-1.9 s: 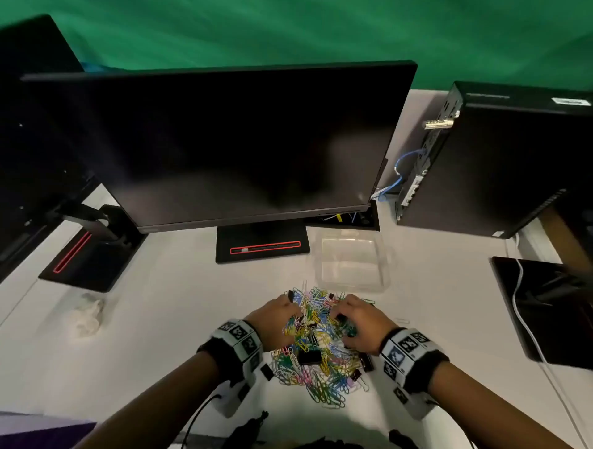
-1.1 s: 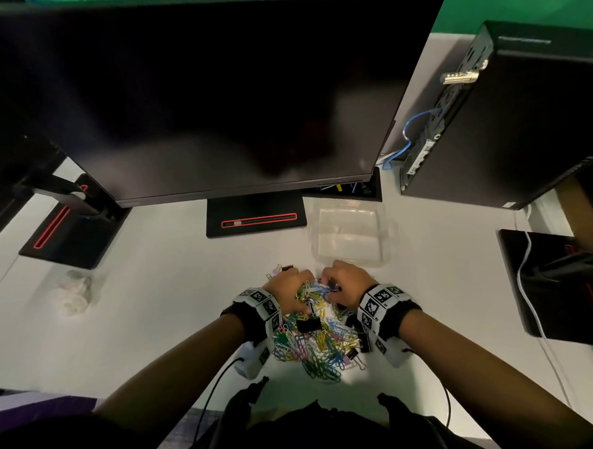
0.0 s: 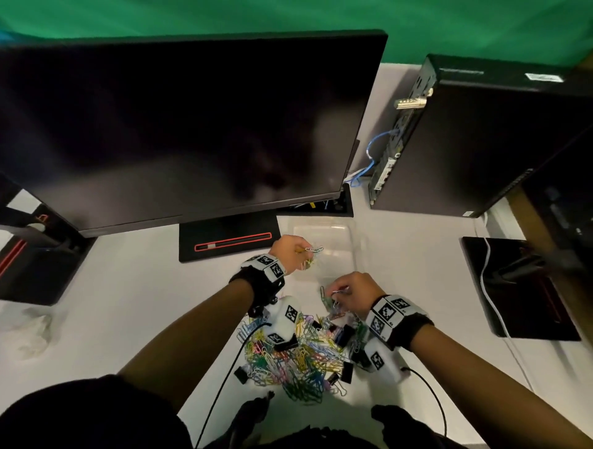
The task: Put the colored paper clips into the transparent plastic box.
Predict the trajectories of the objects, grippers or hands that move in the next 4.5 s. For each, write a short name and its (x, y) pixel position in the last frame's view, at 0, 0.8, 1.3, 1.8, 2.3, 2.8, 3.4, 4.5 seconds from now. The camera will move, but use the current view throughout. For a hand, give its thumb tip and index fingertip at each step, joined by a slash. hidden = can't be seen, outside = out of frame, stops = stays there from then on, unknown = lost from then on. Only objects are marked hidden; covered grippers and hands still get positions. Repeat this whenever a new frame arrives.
pile of colored paper clips: (298, 356) (298, 356) (301, 350) (300, 347) (301, 346) (307, 336) (309, 337) (308, 342)
large black binder clip: (287, 349) (287, 349) (287, 349) (286, 333) (285, 331) (284, 328) hidden (286, 327)
left hand: (306, 254)/(308, 253) (282, 287)/(291, 283) (290, 345)/(292, 300) (286, 347)/(289, 316) (306, 381)/(317, 338) (297, 362)/(303, 355) (313, 327)/(317, 319) (287, 326)/(295, 308)
right hand: (334, 295)/(326, 293) (353, 258)/(338, 250) (317, 359)/(299, 306) (312, 373)/(302, 331) (325, 327)/(318, 322) (336, 299)/(332, 290) (346, 251)/(342, 247) (339, 334)/(330, 322)

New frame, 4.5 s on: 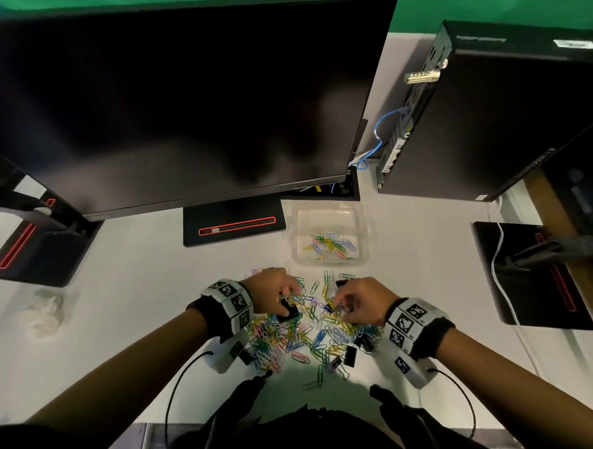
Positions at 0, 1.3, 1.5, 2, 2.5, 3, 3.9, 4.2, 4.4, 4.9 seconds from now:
pile of colored paper clips: (310, 326) (300, 323) (301, 323) (306, 320) stops
large black binder clip: (289, 311) (246, 293) (235, 298) (235, 302) stops
left hand: (289, 310)/(298, 293) (258, 299)/(252, 282) (246, 304)/(240, 288) (273, 332)/(276, 303) (277, 359)/(294, 327) (285, 331)/(289, 325) (295, 276)/(295, 268) (307, 243)/(304, 238) (305, 235)/(312, 249) (291, 270)/(304, 270)
right hand: (342, 319)/(333, 306) (341, 320)/(336, 316) (342, 295)/(338, 291) (346, 259)/(334, 251) (326, 342)/(300, 299) (319, 353)/(306, 318) (333, 312)/(325, 308) (340, 253)/(337, 246) (349, 237)/(340, 233) (340, 266)/(331, 265)

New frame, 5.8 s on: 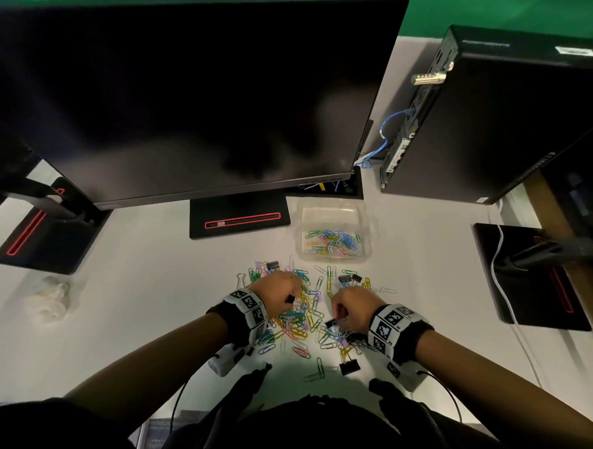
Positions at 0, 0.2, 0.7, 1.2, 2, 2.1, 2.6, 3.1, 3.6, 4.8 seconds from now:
small black binder clip: (290, 299) (288, 300) (256, 293) (226, 286) stops
left hand: (292, 300)/(296, 291) (295, 298)/(297, 292) (254, 269)/(261, 272) (234, 282)/(233, 278) (275, 293)/(280, 282) (277, 295)/(280, 283) (279, 290)/(285, 283) (284, 286)/(282, 283) (250, 282)/(247, 277) (299, 326)/(303, 319)
right hand: (342, 319)/(336, 317) (325, 323)/(328, 313) (338, 301)/(344, 298) (375, 290)/(385, 290) (324, 303)/(319, 301) (325, 303)/(322, 301) (361, 284)/(359, 278) (356, 281)/(352, 277) (325, 299)/(298, 272) (315, 333)/(309, 318)

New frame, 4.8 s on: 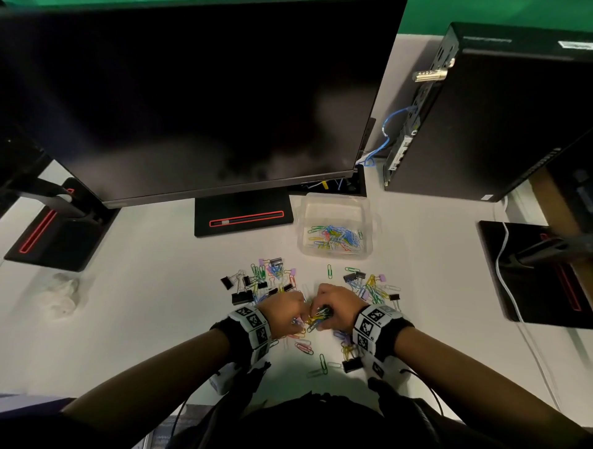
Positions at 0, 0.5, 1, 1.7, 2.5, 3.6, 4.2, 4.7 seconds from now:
pile of colored paper clips: (310, 315) (314, 312) (314, 312) (312, 316) (308, 316) (295, 315) (293, 313) (306, 313)
small pink binder clip: hidden hidden hidden hidden (263, 278) (215, 281) stops
left hand: (302, 322)/(306, 316) (294, 321)/(301, 318) (302, 317)/(308, 313) (306, 317)/(305, 315) (264, 274)/(268, 275) (210, 280)/(214, 281) (257, 286)/(257, 274) (311, 343)/(319, 289)
right hand: (318, 330)/(312, 314) (344, 280)/(337, 274) (365, 239)/(346, 241) (338, 345)/(321, 309) (342, 280)/(340, 276) (301, 300)/(293, 287) (323, 305)/(314, 302) (350, 291)/(343, 284)

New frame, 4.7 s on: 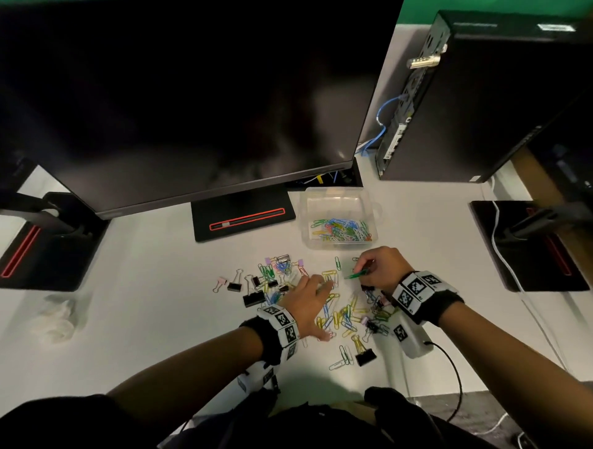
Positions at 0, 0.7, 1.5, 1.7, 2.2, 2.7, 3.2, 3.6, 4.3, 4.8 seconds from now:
pile of colored paper clips: (320, 307) (338, 302) (336, 309) (339, 311) (340, 311) (338, 309) (335, 310) (318, 309) (324, 314) (318, 311)
left hand: (330, 337)/(330, 281) (312, 300)/(322, 292) (315, 239)/(322, 234) (330, 225)/(334, 220) (312, 230)/(329, 220) (318, 319)/(321, 281) (289, 300)/(292, 275) (294, 331)/(292, 291) (273, 301)/(281, 300) (283, 320)/(290, 293)
right hand: (363, 280)/(355, 274) (360, 235)/(355, 231) (346, 331)/(332, 303) (350, 341)/(330, 314) (355, 316)/(345, 317) (361, 242)/(356, 239) (354, 236)/(346, 233) (317, 314)/(300, 289) (345, 240)/(345, 243) (321, 258)/(316, 238)

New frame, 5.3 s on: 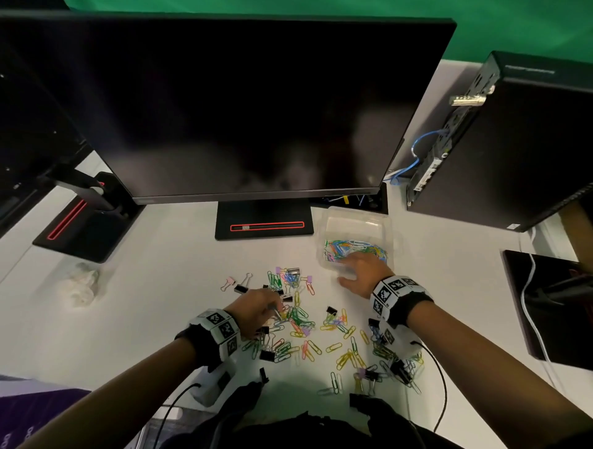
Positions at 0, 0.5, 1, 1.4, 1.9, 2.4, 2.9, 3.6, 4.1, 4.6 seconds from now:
pile of colored paper clips: (315, 333) (319, 335) (319, 335) (319, 335) (319, 335) (319, 335) (319, 335) (323, 334) (329, 339) (329, 339)
left hand: (272, 306)/(281, 307) (266, 302)/(278, 302) (270, 298)/(274, 301) (291, 290)/(293, 293) (319, 289)/(321, 294) (340, 244)/(346, 253) (319, 292)/(328, 290) (308, 339)/(308, 327) (302, 321)/(302, 319) (274, 304)/(275, 302)
right hand: (338, 279)/(341, 259) (311, 320)/(308, 290) (308, 325)/(304, 321) (337, 317)/(333, 315) (337, 303)/(332, 299) (411, 325)/(403, 320) (345, 334)/(328, 331) (331, 339)/(320, 329) (374, 318)/(380, 312) (386, 317)/(387, 303)

